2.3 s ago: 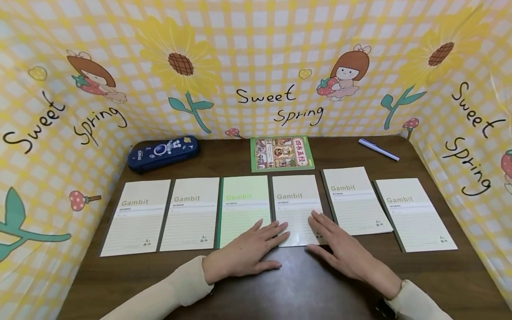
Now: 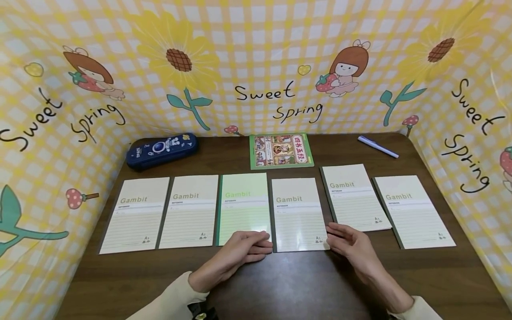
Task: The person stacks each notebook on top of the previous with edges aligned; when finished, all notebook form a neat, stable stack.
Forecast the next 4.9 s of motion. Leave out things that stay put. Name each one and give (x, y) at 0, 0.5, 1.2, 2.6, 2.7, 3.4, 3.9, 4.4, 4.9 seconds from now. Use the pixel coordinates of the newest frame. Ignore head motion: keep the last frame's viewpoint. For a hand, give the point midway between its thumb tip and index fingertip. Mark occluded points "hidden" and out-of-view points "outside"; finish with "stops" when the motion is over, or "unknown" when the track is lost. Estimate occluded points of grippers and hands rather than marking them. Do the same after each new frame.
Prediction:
cream Gambit notebook: (298, 213) (300, 215) (295, 215) (244, 206) stops
left hand: (260, 234) (263, 236) (259, 235) (211, 232) (210, 232) (212, 229) (212, 228) (200, 226) (178, 228)
right hand: (318, 229) (317, 233) (311, 232) (262, 222) (261, 223) (258, 226) (259, 222) (235, 218) (195, 242)

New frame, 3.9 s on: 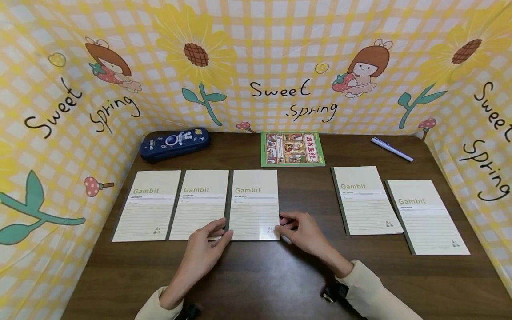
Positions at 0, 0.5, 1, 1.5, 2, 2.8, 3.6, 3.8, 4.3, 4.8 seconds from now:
cream Gambit notebook: (200, 204) (200, 204) (200, 204) (201, 206) (199, 218) (200, 219) (198, 219) (198, 219) (198, 221) (196, 223)
left hand: (222, 223) (210, 220) (188, 222) (191, 234) (190, 247) (166, 236) (155, 234) (154, 234) (153, 236) (156, 242)
right hand: (269, 220) (245, 214) (205, 236) (200, 252) (201, 267) (215, 252) (217, 248) (219, 247) (215, 248) (209, 247)

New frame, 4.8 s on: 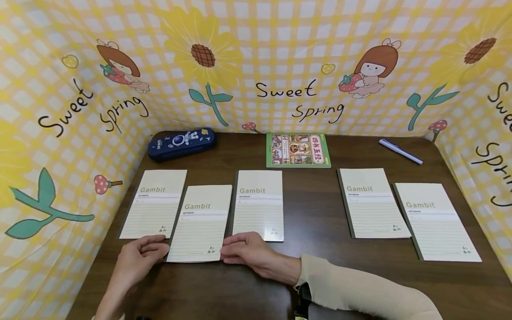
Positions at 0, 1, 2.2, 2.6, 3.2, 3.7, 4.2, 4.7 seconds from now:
cream Gambit notebook: (201, 222) (207, 212) (257, 202) stops
left hand: (162, 240) (172, 232) (222, 218) (225, 219) (225, 219) (225, 219) (212, 214) (177, 207)
right hand: (213, 246) (222, 237) (271, 224) (273, 223) (272, 224) (273, 221) (259, 210) (225, 231)

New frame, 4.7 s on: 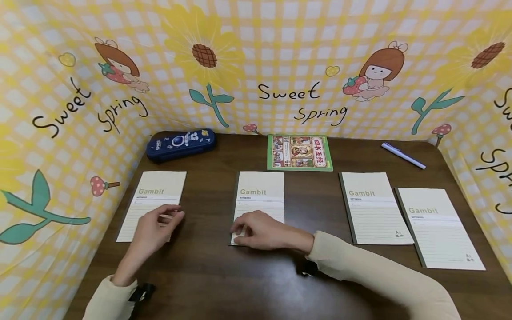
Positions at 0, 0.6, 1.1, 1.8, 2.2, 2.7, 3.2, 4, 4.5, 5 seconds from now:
cream Gambit notebook: (152, 204) (152, 204) (152, 204) (159, 203) (172, 201) (176, 201) (177, 202) (177, 209) (179, 208) (210, 204)
left hand: (176, 210) (138, 215) (139, 220) (149, 224) (168, 229) (169, 225) (147, 209) (143, 222) (148, 222) (176, 211)
right hand: (225, 235) (185, 236) (160, 238) (164, 240) (182, 233) (187, 229) (189, 203) (194, 205) (197, 204) (228, 202)

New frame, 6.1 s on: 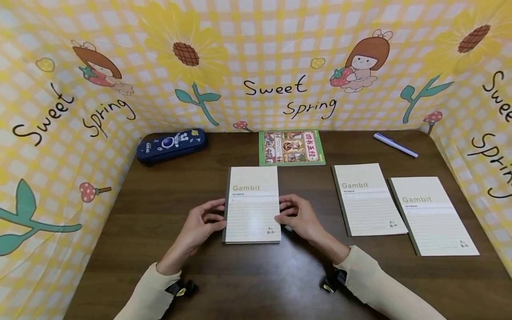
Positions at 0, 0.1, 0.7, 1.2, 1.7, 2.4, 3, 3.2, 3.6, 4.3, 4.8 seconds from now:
cream Gambit notebook: (367, 198) (367, 198) (367, 198) (367, 198) (367, 198) (367, 198) (367, 198) (367, 198) (366, 199) (355, 206) (355, 207)
left hand: (218, 210) (218, 211) (220, 209) (219, 200) (249, 191) (321, 225) (348, 243) unknown
right hand: (268, 208) (268, 208) (266, 210) (273, 209) (311, 215) (366, 225) (370, 234) unknown

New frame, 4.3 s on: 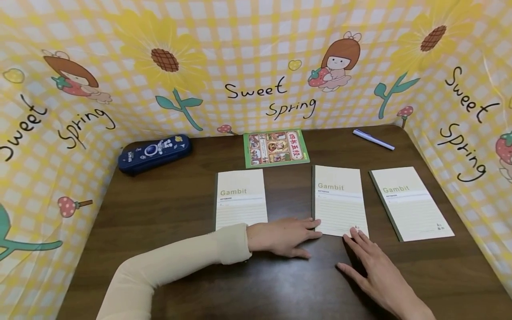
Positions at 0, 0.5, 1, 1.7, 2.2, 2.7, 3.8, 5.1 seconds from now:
cream Gambit notebook: (339, 200) (339, 201) (339, 201) (339, 210) (330, 207) (299, 203) (243, 204) (239, 206)
left hand: (308, 244) (314, 209) (306, 204) (305, 211) (293, 209) (265, 209) (209, 216) (206, 215)
right hand: (330, 248) (353, 221) (362, 216) (354, 224) (344, 221) (313, 219) (258, 215) (253, 215)

